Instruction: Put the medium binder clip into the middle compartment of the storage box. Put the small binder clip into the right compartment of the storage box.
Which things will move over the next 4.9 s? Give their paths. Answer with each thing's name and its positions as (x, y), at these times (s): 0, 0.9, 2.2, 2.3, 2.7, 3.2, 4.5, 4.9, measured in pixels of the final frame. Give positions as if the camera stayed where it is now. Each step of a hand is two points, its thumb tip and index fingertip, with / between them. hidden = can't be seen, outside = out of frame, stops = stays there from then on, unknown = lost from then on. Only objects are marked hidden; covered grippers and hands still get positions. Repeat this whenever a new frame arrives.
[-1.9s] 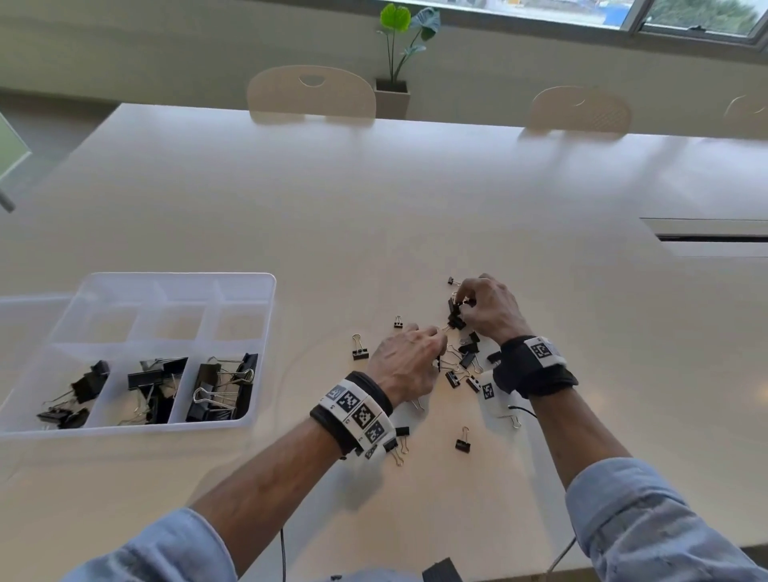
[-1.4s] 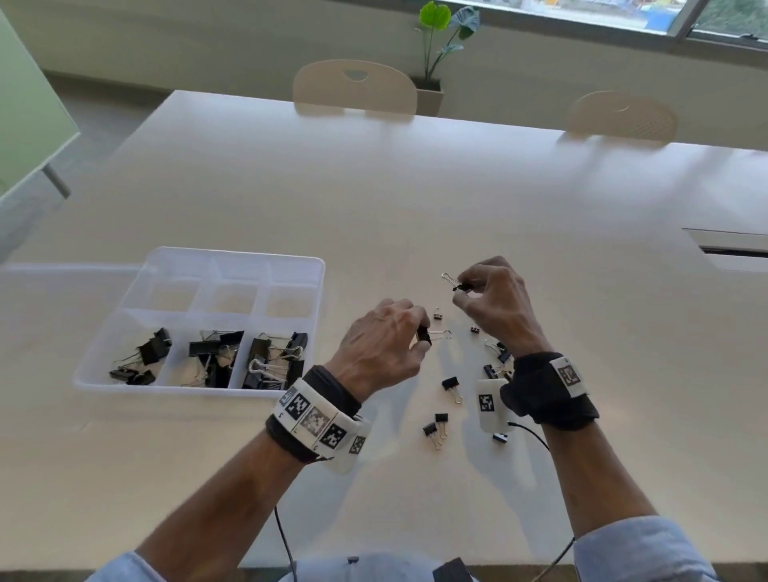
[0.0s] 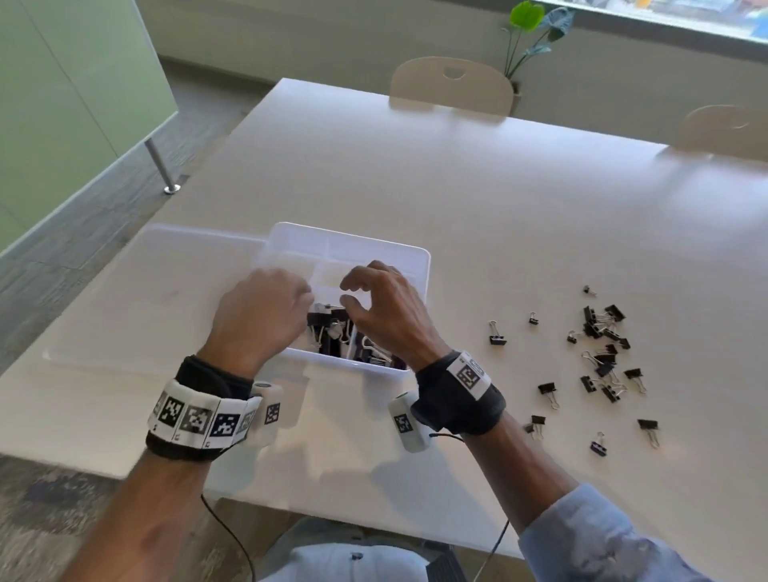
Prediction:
black binder clip: (589, 314) (589, 314) (573, 313) (571, 313) (568, 309) (472, 287) hidden hidden
black binder clip: (614, 313) (614, 313) (637, 326) (639, 328) (636, 329) (499, 285) hidden hidden
left hand: (311, 295)/(312, 301) (584, 320)/(583, 313) (570, 317)/(572, 304) (569, 317)/(568, 306) (569, 314)/(569, 302) (472, 298)/(472, 277) (373, 300)/(367, 279) (529, 322)/(535, 303)
right hand: (351, 299)/(348, 290) (665, 337)/(637, 314) (640, 337)/(635, 322) (641, 337)/(638, 322) (626, 334)/(633, 336) (491, 293)/(490, 281) (430, 294)/(427, 292) (605, 349)/(575, 331)

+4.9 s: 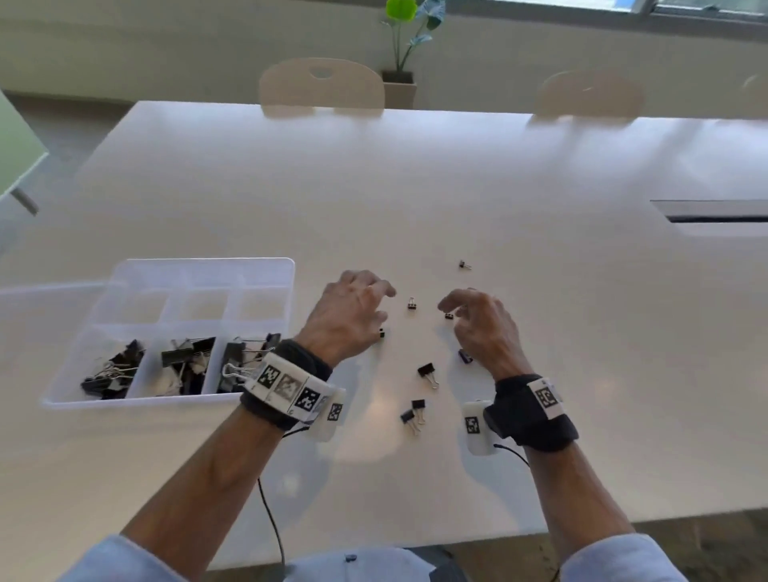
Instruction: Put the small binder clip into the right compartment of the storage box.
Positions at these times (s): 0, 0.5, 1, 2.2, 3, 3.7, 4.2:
black binder clip: (466, 302) (466, 302) (450, 300) (426, 285) (201, 306) hidden hidden
black binder clip: (478, 328) (478, 328) (478, 328) (490, 317) (254, 297) hidden hidden
left hand: (383, 312)/(390, 291) (450, 314)/(472, 297) (453, 303)/(448, 296) (435, 289)/(423, 285) (204, 315)/(201, 302) (78, 375)/(77, 361) (241, 323)/(242, 305)
right hand: (466, 320)/(438, 310) (504, 333)/(479, 326) (488, 340)/(471, 329) (474, 327)/(481, 326) (269, 306)/(250, 293) (125, 357)/(125, 341) (280, 319)/(276, 316)

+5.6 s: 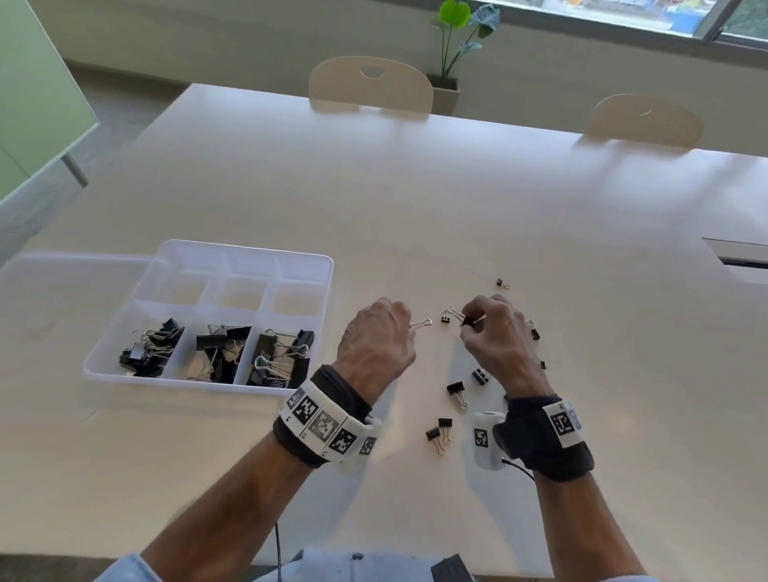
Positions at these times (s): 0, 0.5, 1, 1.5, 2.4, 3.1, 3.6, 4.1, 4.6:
small black binder clip: (416, 325) (297, 284) hidden hidden hidden hidden hidden hidden hidden
small black binder clip: (468, 320) (318, 279) hidden hidden hidden hidden hidden hidden hidden
small black binder clip: (455, 388) (455, 388) (455, 388) (455, 388) (442, 378) (290, 282) hidden hidden hidden
small black binder clip: (480, 377) (480, 377) (480, 377) (480, 377) (474, 366) (308, 273) hidden hidden hidden
left hand: (412, 327)/(399, 324) (291, 288)/(275, 282) (324, 282)/(306, 276) (436, 380)/(461, 364) (444, 385)/(446, 374) (295, 288)/(294, 274) (327, 289)/(325, 276) (453, 385)/(462, 371) (515, 419)/(525, 402)
right hand: (470, 329)/(465, 319) (314, 284)/(317, 269) (356, 295)/(358, 285) (514, 373)/(484, 356) (472, 374)/(472, 367) (313, 282)/(308, 272) (360, 292)/(356, 283) (544, 377)/(518, 366) (580, 417)/(565, 398)

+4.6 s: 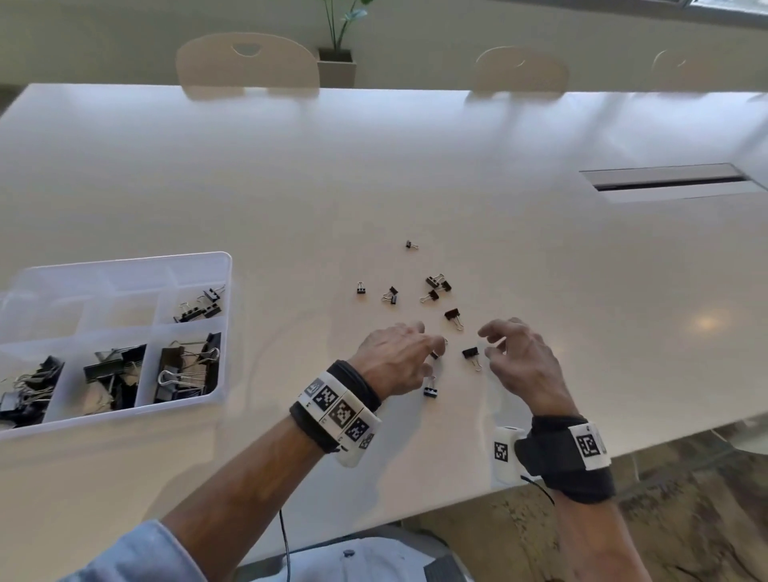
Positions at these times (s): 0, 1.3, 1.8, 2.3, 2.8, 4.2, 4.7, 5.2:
small black binder clip: (433, 354) (381, 331) (189, 290) hidden hidden hidden hidden hidden
small black binder clip: (470, 353) (417, 319) (225, 276) hidden hidden hidden hidden hidden
small black binder clip: (452, 314) (452, 314) (452, 314) (452, 314) hidden (452, 306) (312, 271) (190, 285)
small black binder clip: (432, 282) (432, 282) (432, 282) (432, 282) hidden (423, 263) (284, 255) hidden
left hand: (434, 367)/(442, 349) (381, 335)/(370, 321) (194, 290)/(175, 284) (209, 287)/(186, 275) (347, 294)/(336, 287) (429, 263)/(409, 267) (286, 253)/(269, 265) (177, 283)/(156, 287)
right hand: (492, 350)/(478, 337) (409, 323)/(409, 312) (228, 283)/(220, 270) (222, 280)/(218, 270) (388, 299)/(386, 299) (449, 308)/(456, 303) (300, 280)/(309, 272) (189, 289)/(192, 279)

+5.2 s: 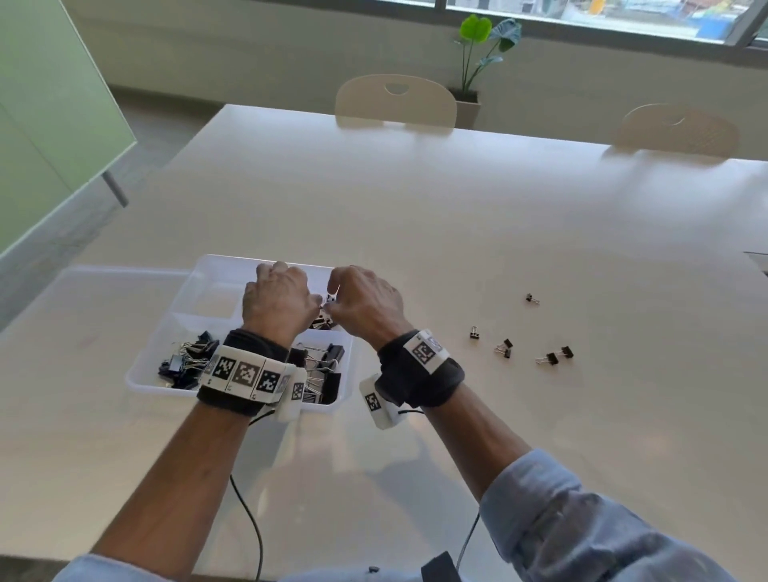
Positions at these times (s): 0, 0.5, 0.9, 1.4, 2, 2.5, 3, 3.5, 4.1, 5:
pair of small black binder clips: (468, 452) (468, 452) (468, 452) (468, 452) (466, 443) (448, 432) (357, 326) (261, 309) hidden hidden
small black binder clip: (539, 466) (539, 466) (539, 466) (545, 457) (516, 442) (492, 429) (413, 331) hidden hidden hidden
left hand: (319, 294)/(300, 293) (393, 312)/(380, 307) (463, 427)/(469, 412) (475, 462)/(506, 444) (477, 456)/(483, 436) (449, 446)/(452, 440) (359, 341)/(357, 334) (258, 301)/(259, 292) (375, 290)/(366, 293) (556, 363)/(551, 356)
right hand: (329, 303)/(332, 294) (440, 328)/(437, 327) (529, 405)/(518, 397) (534, 467)/(534, 441) (526, 436)/(514, 444) (489, 434)/(477, 438) (409, 341)/(394, 343) (295, 288)/(283, 283) (412, 318)/(410, 319) (565, 360)/(556, 353)

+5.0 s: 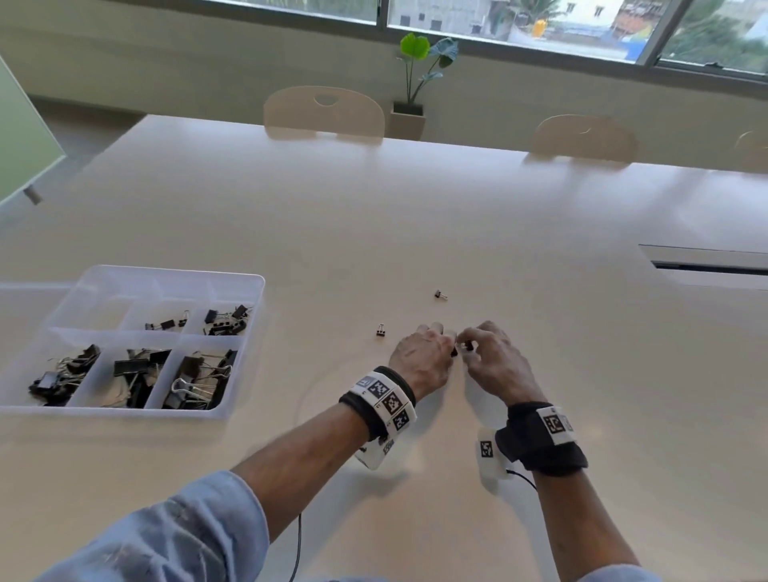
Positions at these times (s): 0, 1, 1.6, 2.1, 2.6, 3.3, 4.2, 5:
small black binder clip: (454, 352) hidden (407, 340) (224, 305) hidden hidden hidden hidden
small black binder clip: (468, 346) (471, 354) (430, 326) (252, 296) hidden hidden hidden hidden
left hand: (450, 353)/(448, 347) (450, 353)/(446, 346) (400, 351)/(397, 349) (203, 297)/(202, 291) (156, 294)/(143, 285) (263, 283)/(257, 278) (379, 339)/(382, 330) (410, 347)/(404, 337)
right hand: (463, 350)/(456, 344) (467, 359)/(473, 353) (430, 333)/(432, 337) (243, 304)/(246, 302) (174, 296)/(175, 295) (304, 293)/(303, 297) (437, 302)/(429, 303) (422, 343)/(407, 342)

